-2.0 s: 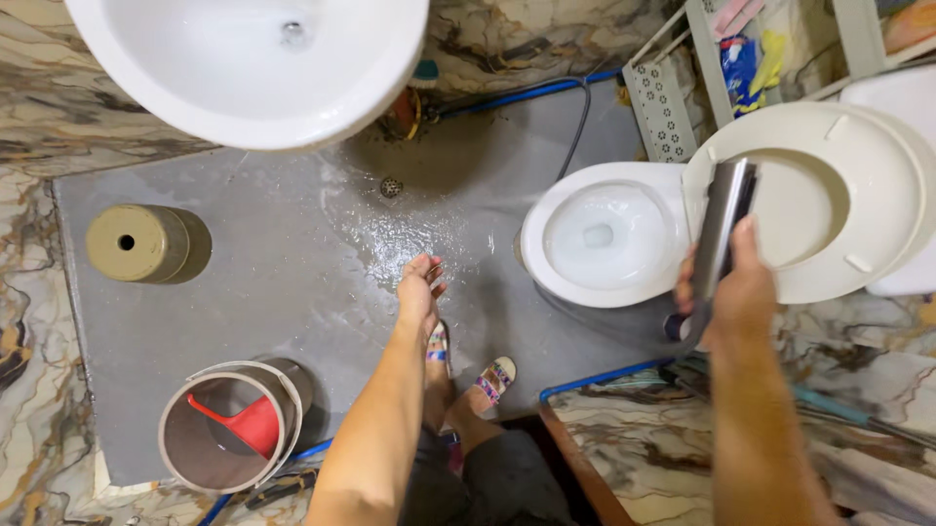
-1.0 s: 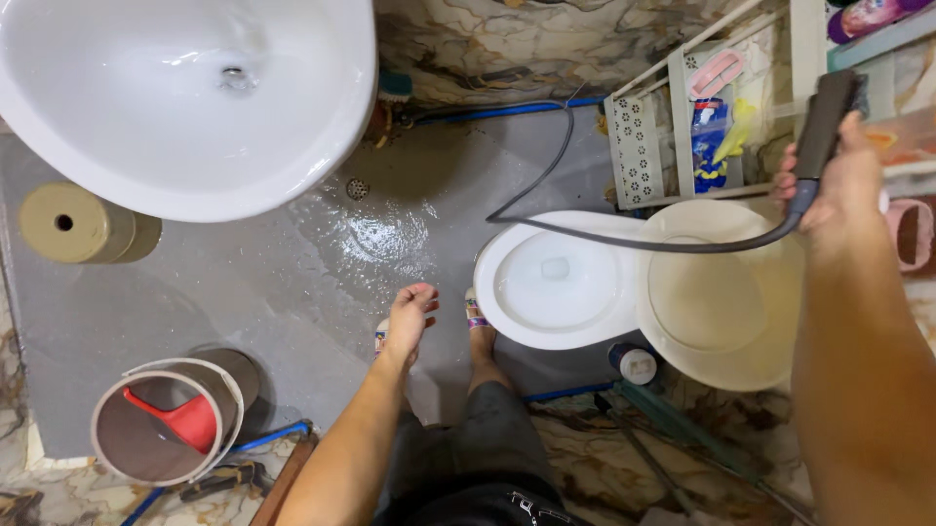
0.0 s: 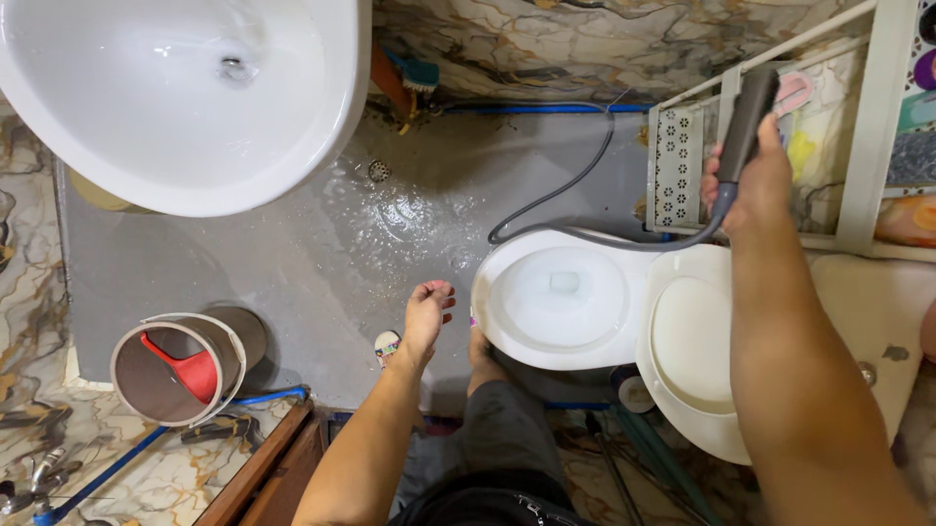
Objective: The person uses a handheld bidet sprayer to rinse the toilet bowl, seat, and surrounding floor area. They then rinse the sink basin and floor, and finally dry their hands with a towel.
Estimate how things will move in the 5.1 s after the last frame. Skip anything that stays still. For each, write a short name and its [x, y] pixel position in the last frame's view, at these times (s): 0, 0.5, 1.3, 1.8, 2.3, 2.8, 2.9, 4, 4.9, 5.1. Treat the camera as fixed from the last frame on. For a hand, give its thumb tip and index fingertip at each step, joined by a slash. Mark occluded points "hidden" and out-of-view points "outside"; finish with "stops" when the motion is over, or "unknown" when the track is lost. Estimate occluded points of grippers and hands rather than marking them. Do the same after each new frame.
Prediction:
gray handheld sprayer with hose: [746, 129] [688, 155] [727, 157] [787, 154] [760, 171] [739, 175] [744, 181] [436, 246] [373, 339] [378, 343]
left hand: [445, 287]/[445, 286] [449, 284]/[450, 283] [449, 281]/[449, 279] [449, 283]/[449, 281] [454, 286]/[455, 285] [468, 273]/[470, 272] [471, 265]/[474, 265] [438, 248]/[450, 248] [371, 358]/[371, 336] [376, 360]/[379, 336]
right hand: [780, 114]/[724, 150] [715, 131]/[676, 170] [768, 141]/[714, 168] [829, 143]/[765, 175] [786, 157]/[739, 187] [770, 164]/[710, 194] [772, 173]/[714, 203] [456, 260]/[454, 243] [388, 170]/[397, 192] [387, 174]/[396, 195]

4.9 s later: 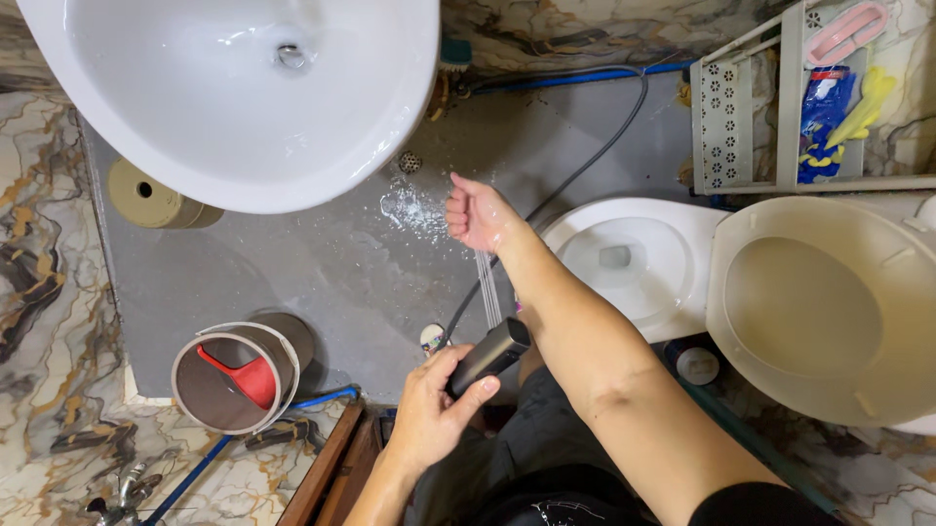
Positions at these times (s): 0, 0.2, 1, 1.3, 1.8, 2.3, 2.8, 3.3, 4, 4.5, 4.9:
gray handheld sprayer with hose: [486, 361] [494, 364] [587, 190] [746, 113] outside outside outside stops
cream toilet seat and lid: [826, 311] [826, 311] [826, 311] [826, 311] [826, 311] [826, 311] [826, 311] [847, 339] [662, 316] [627, 305] [642, 330]
left hand: [494, 382]/[482, 357] [502, 385]/[493, 357] [598, 211]/[576, 192] [749, 147]/[709, 98] outside outside outside [931, 240]/[901, 183] [615, 282]/[572, 273] [569, 289]/[524, 263] [670, 303]/[636, 266]
right hand: [453, 176]/[465, 198] [452, 180]/[464, 201] [591, 187]/[579, 167] [721, 126]/[751, 79] outside outside outside [930, 296]/outside [679, 347]/[689, 317] [683, 332]/[709, 303] [729, 320]/[759, 297]

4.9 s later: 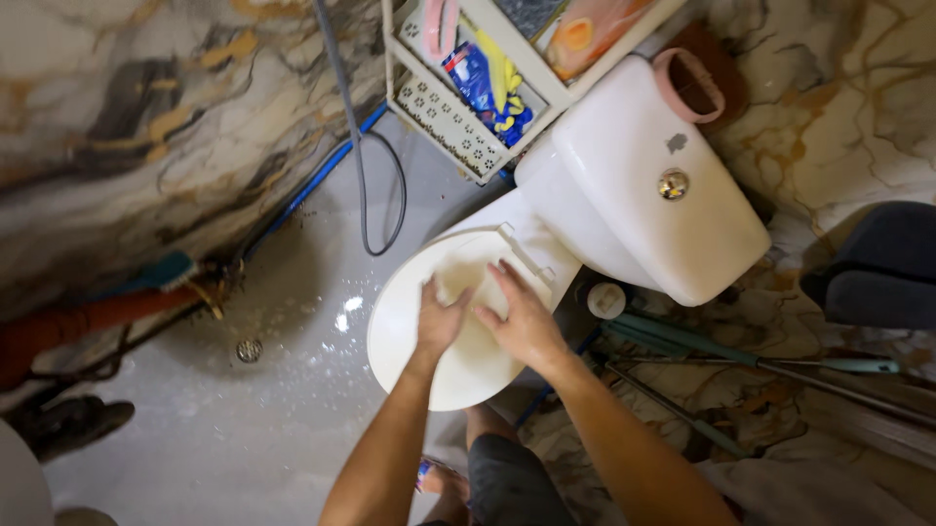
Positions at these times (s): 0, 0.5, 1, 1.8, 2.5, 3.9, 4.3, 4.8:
brown scrub pad with pink handle: [696, 82] [696, 82] [685, 91] [630, 136] [545, 190] [287, 359] [241, 387] [250, 426]
left hand: [469, 293]/[429, 277] [631, 177]/[582, 130] [625, 186]/[575, 143] [487, 163]/[434, 125] [457, 191]/[408, 161] outside outside outside
right hand: [478, 307]/[494, 261] [641, 144]/[673, 120] [666, 110]/[675, 108] [605, 162]/[615, 145] [556, 206]/[551, 184] outside outside outside

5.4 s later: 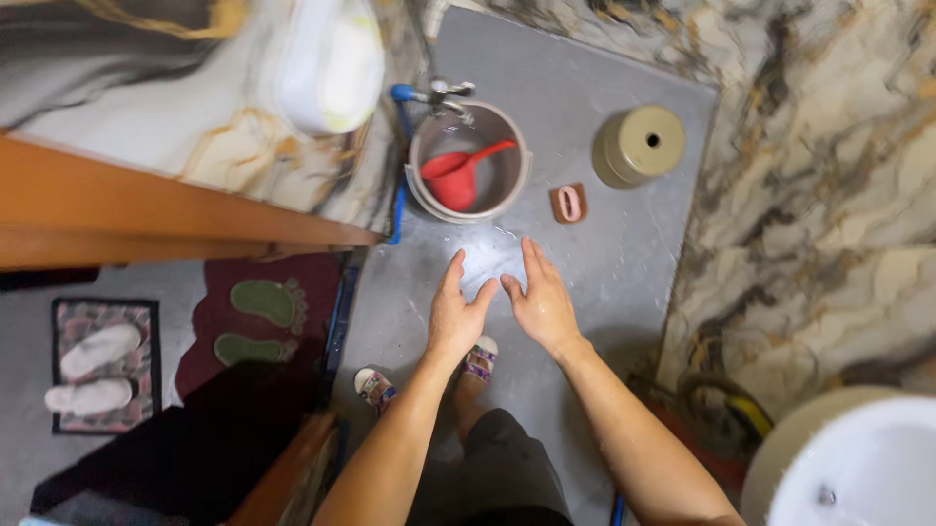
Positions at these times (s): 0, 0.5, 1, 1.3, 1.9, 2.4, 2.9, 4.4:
plastic container with mint green lid: hidden outside outside outside outside outside outside [121, 516]
left hand: [494, 282]/[459, 251] [274, 399]/[239, 392] [178, 517]/outside outside outside outside outside [237, 472]/[162, 439]
right hand: [504, 279]/[528, 237] [296, 401]/[284, 348] [163, 516]/[126, 477] outside outside outside outside [280, 444]/[261, 404]

